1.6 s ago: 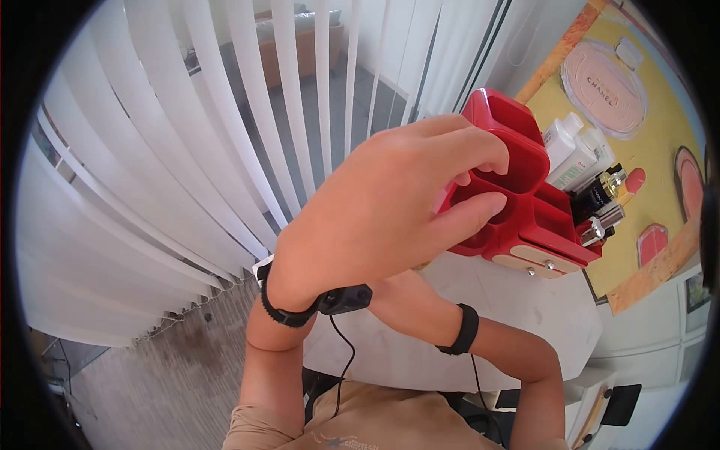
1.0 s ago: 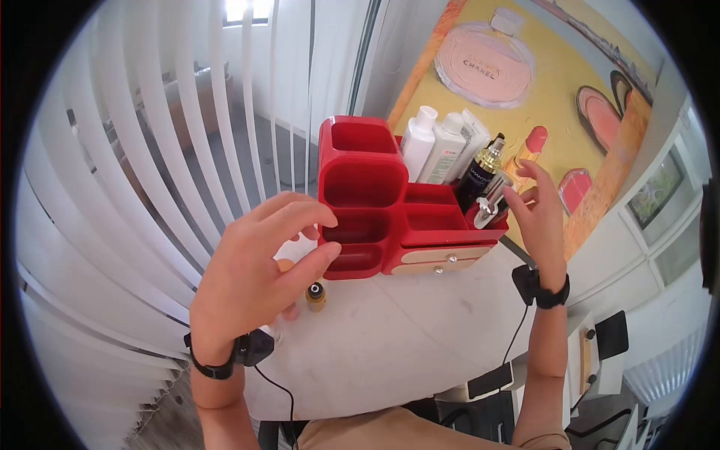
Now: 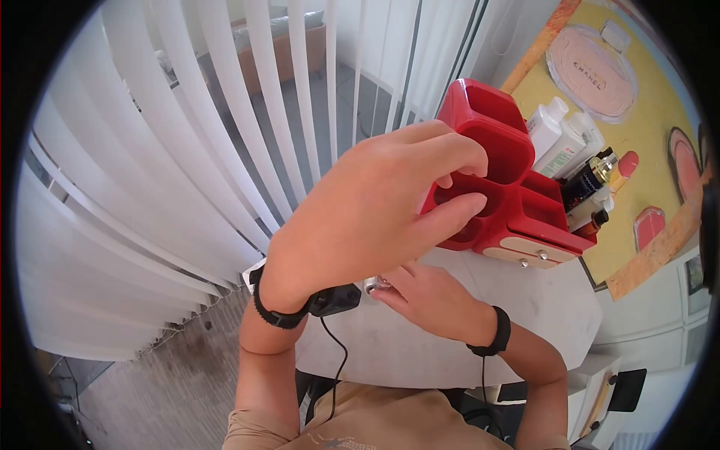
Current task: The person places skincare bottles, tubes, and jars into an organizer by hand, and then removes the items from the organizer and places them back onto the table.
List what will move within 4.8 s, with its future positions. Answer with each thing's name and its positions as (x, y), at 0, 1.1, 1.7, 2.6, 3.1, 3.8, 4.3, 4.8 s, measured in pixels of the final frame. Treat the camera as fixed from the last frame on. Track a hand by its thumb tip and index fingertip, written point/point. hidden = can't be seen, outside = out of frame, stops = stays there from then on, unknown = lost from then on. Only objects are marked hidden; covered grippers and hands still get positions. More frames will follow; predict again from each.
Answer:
dark bottle with gold pump top: (587, 182) (598, 180) (424, 297) (416, 285) stops
small amber bottle with black cap: (592, 225) (592, 225) (592, 225) (595, 221) (464, 262) (439, 251) stops
small frosted bottle with white cap: hidden hidden hidden hidden (592, 223) (592, 223) (612, 230) (445, 277)
right hand: (380, 298)/(367, 263) (604, 167)/(618, 145) (419, 314)/(424, 281) (594, 221)/(601, 209) (462, 265)/(464, 242) (608, 207)/(620, 188) (615, 230)/(623, 214) (447, 292)/(445, 263)

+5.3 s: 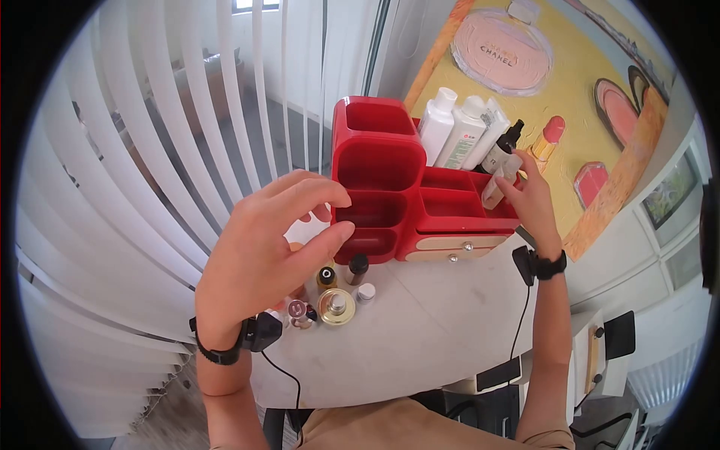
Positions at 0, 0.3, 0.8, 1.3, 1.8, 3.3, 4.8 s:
flat clear bottle of pale yellow liquid: (501, 182) (520, 182) (395, 303) (344, 331) (287, 358) stops
white oval bottle: (436, 125) (436, 125) (436, 125) (436, 125) (436, 125) (317, 363) (330, 358)
white square bottle with green label: (462, 134) (462, 134) (462, 134) (462, 134) (462, 134) (462, 134) (480, 181)
left hand: (344, 229)/(341, 203) (334, 228)/(337, 202) (338, 235)/(339, 205) (337, 235)/(338, 207) (338, 246)/(343, 216) (332, 237)/(323, 213) (342, 238)/(336, 211)
right hand: (500, 177)/(515, 153) (524, 181)/(538, 157) (388, 317)/(390, 281) (313, 378)/(298, 353) (443, 194)/(455, 150) (328, 388)/(311, 365) (525, 156)/(532, 125)

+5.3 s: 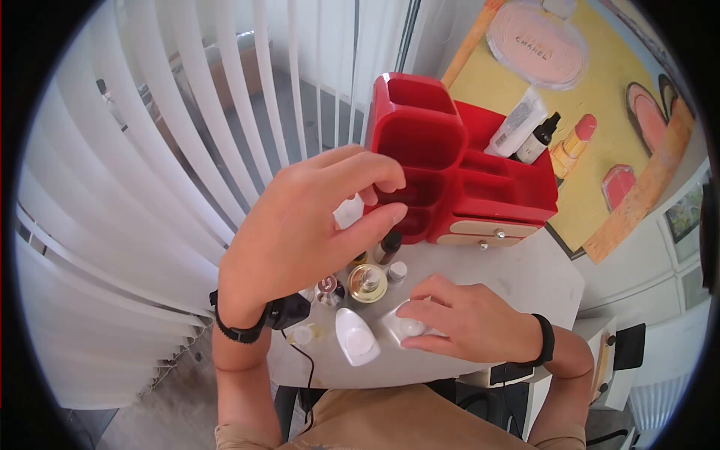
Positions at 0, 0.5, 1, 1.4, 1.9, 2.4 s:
white squeeze tube: (514, 124) (514, 124) (530, 127) (501, 136) (481, 253) (425, 280)
white tube with yellow label stripe: hidden (531, 130) (530, 130) (590, 114) (505, 304) (447, 323)
dark spray bottle with white label: (537, 141) (537, 141) (538, 144) (596, 152) (520, 325) (468, 331)
left hand: (383, 215)/(389, 186) (420, 215)/(415, 186) (546, 131)/(539, 107) (534, 106)/(516, 102) (534, 214)/(511, 204) (450, 258)/(432, 253)
right hand: (412, 335)/(407, 313) (554, 115)/(560, 85) (535, 117)/(536, 114) (607, 109)/(603, 110) (523, 301)/(522, 295) (464, 328)/(464, 317)

